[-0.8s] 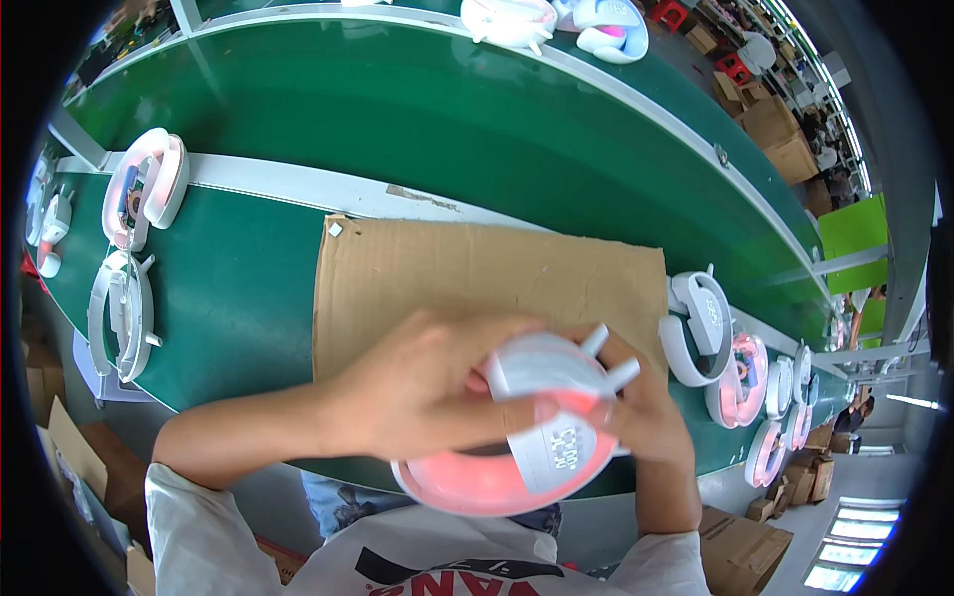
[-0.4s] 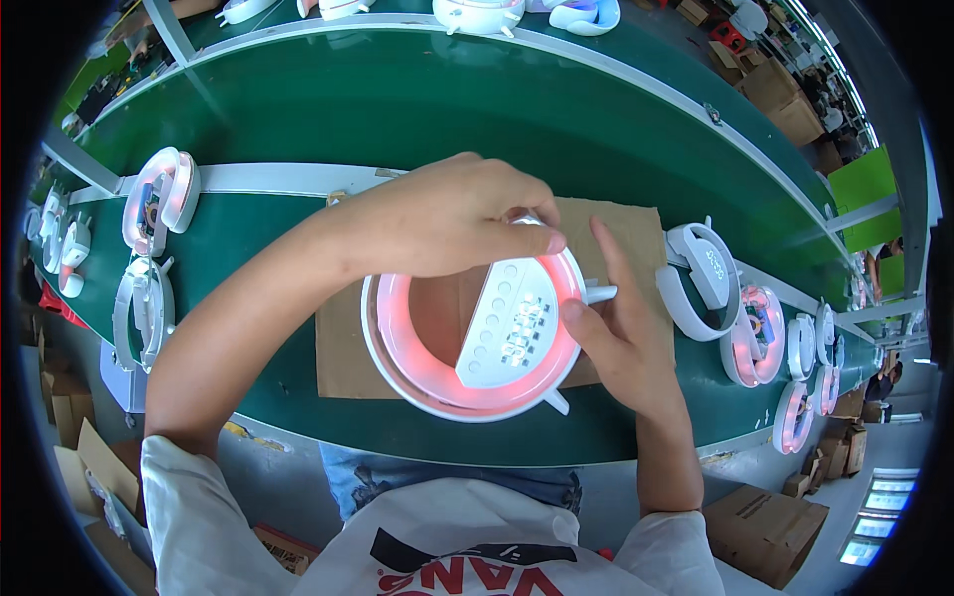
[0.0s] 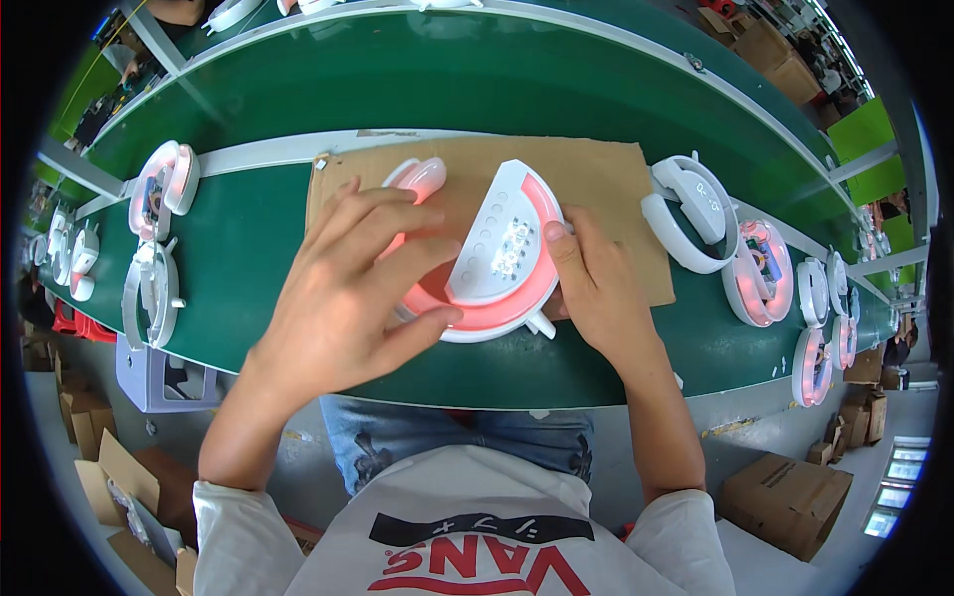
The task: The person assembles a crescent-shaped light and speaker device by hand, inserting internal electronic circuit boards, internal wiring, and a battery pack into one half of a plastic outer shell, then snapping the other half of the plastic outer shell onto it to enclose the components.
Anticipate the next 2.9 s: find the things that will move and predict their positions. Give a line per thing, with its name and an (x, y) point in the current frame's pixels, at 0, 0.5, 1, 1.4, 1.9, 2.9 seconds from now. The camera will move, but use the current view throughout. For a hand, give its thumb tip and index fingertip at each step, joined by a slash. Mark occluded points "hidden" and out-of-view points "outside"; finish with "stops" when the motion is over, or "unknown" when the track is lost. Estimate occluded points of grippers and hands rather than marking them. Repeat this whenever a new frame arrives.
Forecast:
white and pink crescent speaker lamp: (474, 253) (466, 225) (449, 226) (446, 229) (448, 237) (458, 255)
left hand: (439, 314)/(446, 253) (417, 270)/(370, 191) (369, 204)/(371, 171) (375, 189)/(377, 165) (379, 202)/(386, 167) (405, 186)/(400, 174)
right hand: (559, 223)/(561, 208) (535, 252)/(556, 209) (540, 252)/(544, 232) (543, 244)/(545, 240) (542, 261)/(545, 263) (550, 286)/(567, 292)

